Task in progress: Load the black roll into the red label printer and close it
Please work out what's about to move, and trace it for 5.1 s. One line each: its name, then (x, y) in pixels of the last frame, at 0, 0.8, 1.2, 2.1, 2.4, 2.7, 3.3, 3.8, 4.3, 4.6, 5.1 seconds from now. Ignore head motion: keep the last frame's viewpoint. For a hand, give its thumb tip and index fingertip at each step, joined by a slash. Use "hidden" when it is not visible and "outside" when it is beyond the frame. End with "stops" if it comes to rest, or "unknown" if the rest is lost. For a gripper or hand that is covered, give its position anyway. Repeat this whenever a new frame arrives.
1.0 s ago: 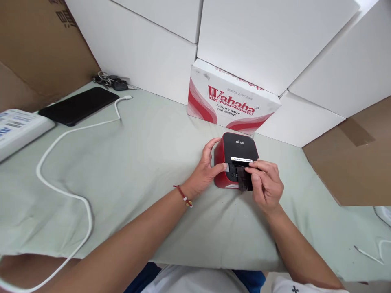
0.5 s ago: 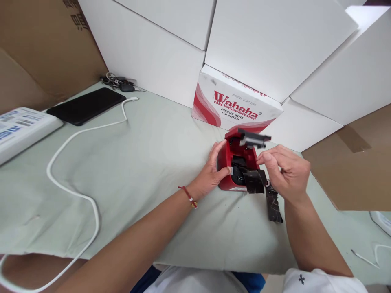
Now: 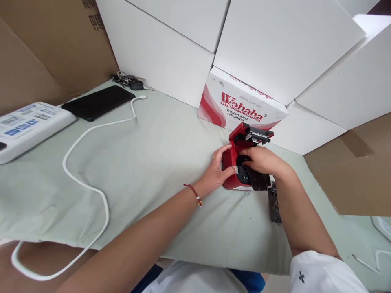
black roll: (250, 171) (255, 208) stops
black roll: (274, 203) (274, 203) (278, 207) (249, 169) (253, 173) (253, 174) (255, 179) (251, 179) (250, 179) (252, 175) (251, 172)
left hand: (235, 168)/(231, 147) (235, 168)/(230, 147) (235, 168)/(230, 147) (235, 168)/(232, 149) (246, 191)/(254, 179) (243, 188)/(256, 189) (249, 192)/(257, 187) (236, 170)/(242, 150) (236, 169)/(227, 139) (234, 169)/(228, 146) (234, 169)/(229, 148)
right hand: (244, 163)/(237, 159) (274, 183)/(268, 175) (282, 196)/(274, 192) (245, 161)/(236, 155) (247, 156)/(239, 156) (270, 133)/(267, 124) (262, 166)/(251, 161) (260, 170)/(249, 165) (257, 189)/(246, 183) (257, 163)/(249, 166) (248, 163)/(240, 157)

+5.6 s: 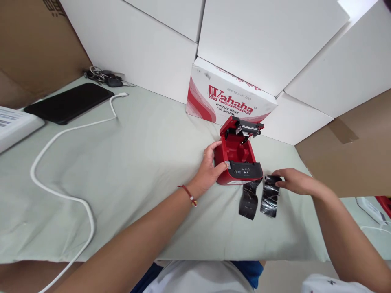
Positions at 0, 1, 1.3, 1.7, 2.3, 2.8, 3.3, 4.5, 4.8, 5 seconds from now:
black roll: (249, 199) (245, 165) (244, 167) (247, 170) (247, 170) (247, 170) (243, 163) (270, 191) (251, 207) (251, 207)
left hand: (227, 164)/(222, 142) (226, 163)/(222, 143) (228, 163)/(222, 143) (227, 163)/(222, 143) (225, 157)/(231, 150) (229, 162)/(230, 155) (231, 162)/(221, 136) (228, 163)/(224, 143) stops
right hand: (273, 179)/(271, 177) (239, 154)/(230, 151) (233, 155)/(229, 154) (255, 126)/(252, 115) (253, 167)/(243, 158) (251, 167)/(242, 160) (249, 180)/(240, 177) (272, 178)/(267, 172) (268, 174)/(265, 170) (269, 176)/(264, 174)

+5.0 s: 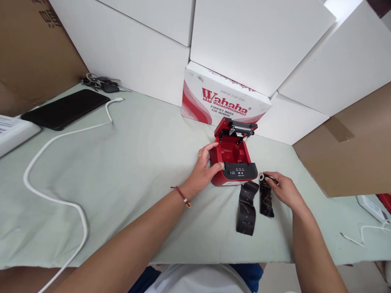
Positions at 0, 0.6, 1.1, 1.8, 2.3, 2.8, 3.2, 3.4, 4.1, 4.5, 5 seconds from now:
black roll: (266, 193) (260, 207) (233, 165) (235, 164) (238, 166) (241, 172) (239, 172) (239, 172) (235, 166) (238, 164) (269, 174)
left hand: (221, 164)/(219, 143) (222, 163)/(219, 144) (224, 164)/(219, 145) (233, 186)/(239, 170) (230, 179)/(241, 183) (230, 184)/(242, 180) (219, 165)/(226, 149) (220, 163)/(220, 146) (222, 164)/(215, 140) (223, 164)/(218, 144) (223, 164)/(218, 145)
right hand: (266, 176)/(262, 174) (277, 189)/(263, 181) (231, 156)/(222, 149) (245, 191)/(235, 183) (247, 128)/(245, 114) (247, 162)/(237, 156) (248, 166)/(236, 158) (250, 166)/(236, 157) (247, 178)/(235, 177) (234, 157)/(228, 153) (273, 166)/(266, 161)

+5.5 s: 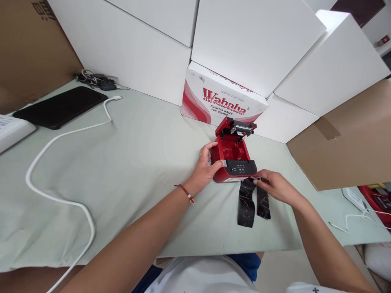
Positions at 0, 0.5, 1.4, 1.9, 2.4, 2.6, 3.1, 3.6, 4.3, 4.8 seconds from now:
black roll: (246, 199) (255, 176) (242, 165) (239, 165) (241, 168) (246, 169) (242, 170) (240, 172) (241, 164) (260, 163)
left hand: (223, 161)/(218, 144) (223, 161)/(218, 144) (224, 161)/(219, 145) (235, 192)/(249, 181) (233, 190)/(248, 181) (237, 189)/(246, 170) (221, 162)/(228, 146) (221, 160)/(212, 137) (225, 161)/(218, 143) (224, 161)/(219, 145)
right hand: (254, 180)/(248, 177) (259, 165)/(250, 161) (233, 155)/(225, 155) (253, 161)/(244, 152) (249, 135)/(239, 132) (251, 155)/(239, 153) (249, 162)/(238, 157) (250, 179)/(239, 169) (237, 151)/(228, 149) (261, 154)/(255, 148)

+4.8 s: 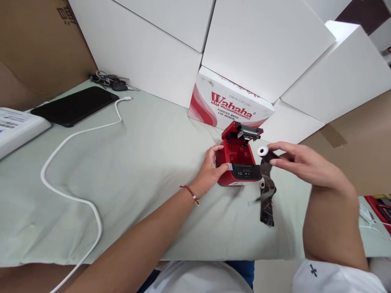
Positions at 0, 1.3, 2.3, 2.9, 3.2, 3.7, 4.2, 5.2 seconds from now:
black roll: (266, 168) (254, 206) stops
black roll: (267, 205) (251, 168) (248, 171) (244, 173) (244, 173) (245, 173) (243, 168) (273, 192)
left hand: (230, 164)/(224, 148) (228, 164)/(223, 150) (237, 181)/(247, 183) (235, 175)/(241, 160) (230, 165)/(230, 147) (229, 165)/(218, 138) (230, 165)/(224, 147) unknown
right hand: (268, 160)/(261, 153) (253, 164)/(246, 155) (249, 135)/(245, 124) (251, 167)/(242, 158) (251, 167)/(242, 158) (250, 183)/(239, 178) (240, 157)/(233, 155) (273, 184)/(271, 178)

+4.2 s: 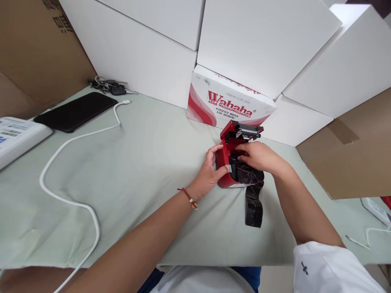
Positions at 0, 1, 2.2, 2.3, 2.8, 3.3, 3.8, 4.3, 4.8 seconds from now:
black roll: (254, 206) (254, 206) (245, 169) (247, 172) (247, 172) (247, 172) (244, 176) (241, 167) (246, 166)
black roll: (244, 168) (277, 193) (274, 198) stops
right hand: (241, 157)/(234, 154) (277, 184)/(275, 178) (237, 158)/(228, 154) (237, 155)/(228, 151) (263, 141)/(251, 136) (258, 168)/(246, 161) (255, 181)/(245, 168) (256, 174)/(243, 175) (240, 159)/(233, 155)

